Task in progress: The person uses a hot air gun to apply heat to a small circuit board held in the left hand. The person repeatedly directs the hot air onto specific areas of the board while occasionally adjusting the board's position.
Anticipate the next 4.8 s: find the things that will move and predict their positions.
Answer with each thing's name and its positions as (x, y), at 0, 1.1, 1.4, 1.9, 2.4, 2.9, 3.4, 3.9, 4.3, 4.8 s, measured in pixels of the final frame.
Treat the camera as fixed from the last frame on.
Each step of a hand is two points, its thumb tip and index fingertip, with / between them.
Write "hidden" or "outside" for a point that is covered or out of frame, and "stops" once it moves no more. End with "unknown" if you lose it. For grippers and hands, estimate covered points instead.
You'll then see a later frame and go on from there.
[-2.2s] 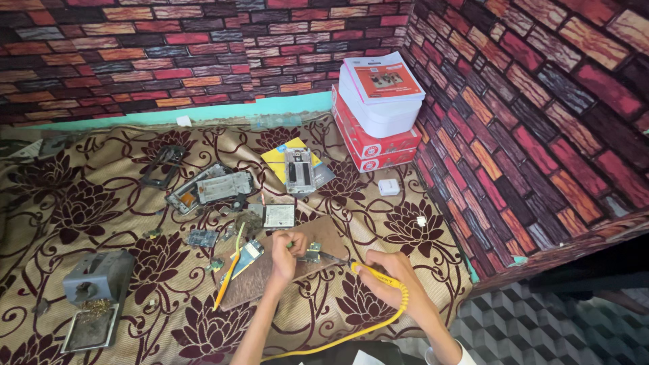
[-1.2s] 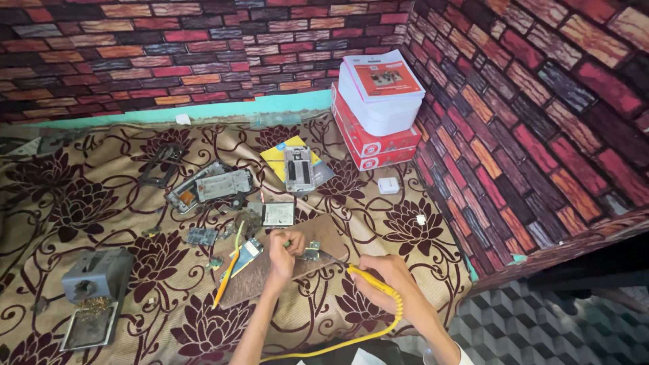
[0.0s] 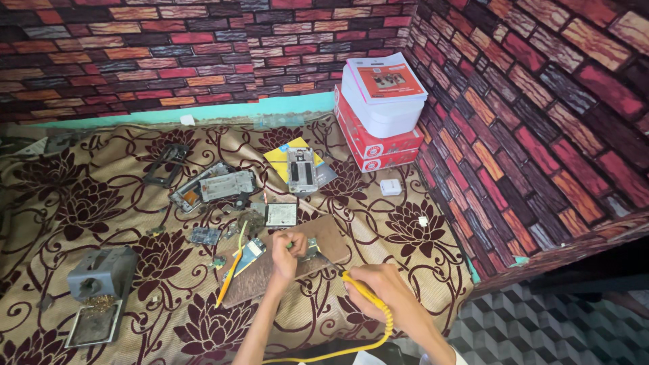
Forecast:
small green-handled tool: (290, 245) (264, 247) (276, 243) (276, 229) (280, 229) (282, 232) (280, 241) stops
left hand: (286, 232)/(288, 249) (252, 236)/(266, 254) (272, 235)/(280, 247) (275, 215)/(282, 230) (278, 214)/(280, 235) (277, 218)/(280, 239) (276, 225)/(279, 248) stops
right hand: (347, 289)/(352, 279) (348, 280)/(353, 278) (349, 281)/(356, 280) (351, 283)/(353, 266) (351, 283)/(354, 271) (352, 286)/(357, 266) (347, 279)/(350, 274) (348, 280)/(349, 266) (349, 282)/(354, 263) (349, 277)/(353, 279)

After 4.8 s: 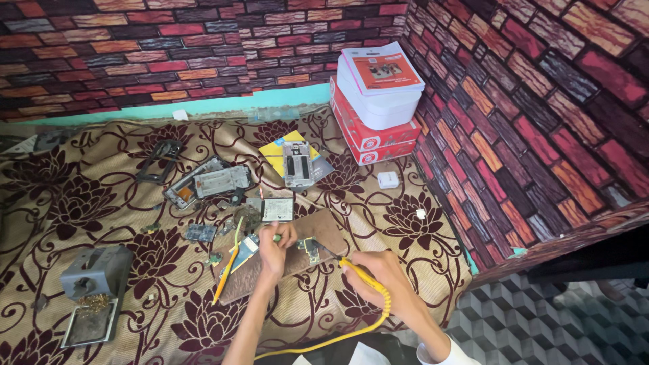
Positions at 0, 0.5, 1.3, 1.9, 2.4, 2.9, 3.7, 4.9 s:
left hand: (273, 222)/(277, 245) (277, 225)/(278, 246) (278, 226)/(279, 244) (284, 222)/(286, 242) (285, 219)/(284, 238) stops
right hand: (347, 271)/(351, 273) (340, 272)/(348, 277) (339, 275)/(349, 278) (339, 272)/(346, 273) (342, 262)/(349, 268) (338, 269)/(341, 269) (349, 255)/(354, 261) (344, 261)/(351, 269)

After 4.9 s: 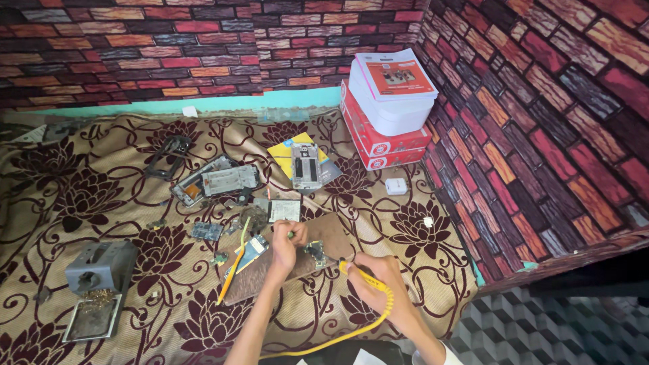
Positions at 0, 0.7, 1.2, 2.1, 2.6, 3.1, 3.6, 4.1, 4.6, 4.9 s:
yellow soldering iron: (354, 270) (350, 270) (371, 276) (365, 270) (376, 273) (371, 276) (368, 278) (367, 258) (372, 263) (371, 277)
right hand: (349, 266)/(355, 274) (345, 274)/(351, 278) (368, 274)/(377, 281) (358, 268)/(369, 275) (375, 271)/(383, 280) (369, 276)/(377, 283) (364, 278)/(373, 284) (360, 260)/(371, 263) (368, 262)/(375, 266) (370, 277)/(377, 283)

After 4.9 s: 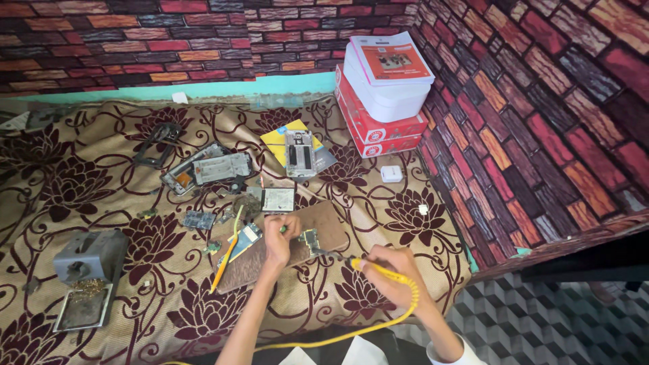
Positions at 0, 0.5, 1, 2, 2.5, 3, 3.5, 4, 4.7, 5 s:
yellow soldering iron: (366, 265) (366, 262) (364, 257) (367, 253) (362, 257) (357, 261) (358, 256) (367, 253) (372, 251) (372, 251)
small green-handled tool: (284, 229) (280, 237) (283, 244) (286, 241) stops
left hand: (282, 218)/(281, 234) (278, 225)/(276, 242) (280, 232)/(281, 250) (282, 228)/(285, 246) stops
right hand: (364, 265)/(372, 271) (361, 262)/(370, 266) (360, 255)/(369, 260) (365, 249)/(374, 258) (359, 252)/(371, 260) (349, 263)/(356, 267) (354, 251)/(362, 258) (364, 248)/(371, 254) (370, 246)/(379, 252) (370, 246)/(378, 252)

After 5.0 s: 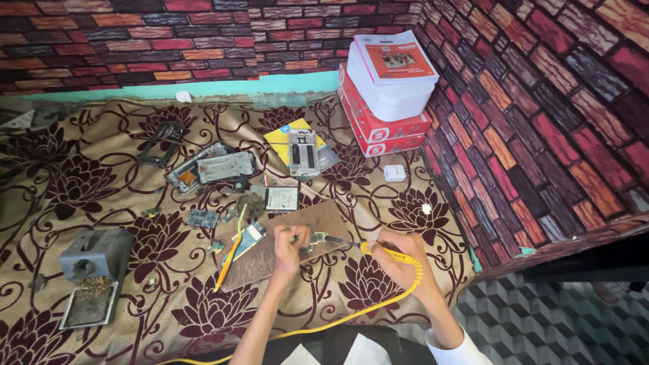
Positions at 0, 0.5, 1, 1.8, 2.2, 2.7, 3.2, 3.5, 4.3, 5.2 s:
yellow soldering iron: (375, 249) (368, 253) (365, 255) (367, 251) (366, 251) (365, 251) (361, 264) (356, 279) (345, 288) (345, 285)
right hand: (374, 245)/(381, 251) (364, 249)/(371, 255) (362, 248)/(372, 257) (363, 245)/(372, 253) (363, 248)/(370, 254) (361, 249)/(371, 255) (359, 265)/(357, 262) (354, 279)/(358, 277) (346, 293)/(350, 294) (343, 289)/(344, 284)

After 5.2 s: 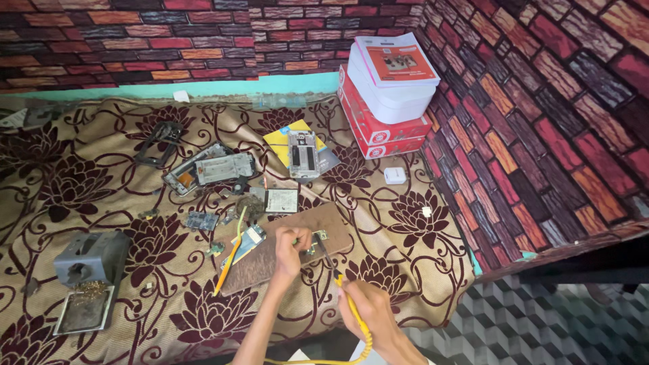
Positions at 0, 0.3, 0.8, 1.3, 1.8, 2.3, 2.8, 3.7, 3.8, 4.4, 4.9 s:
right hand: (342, 292)/(343, 287) (341, 291)/(344, 285) (342, 290)/(344, 285) (348, 291)/(350, 284) (350, 290)/(351, 284) (347, 290)/(349, 285) (351, 288)/(353, 283) stops

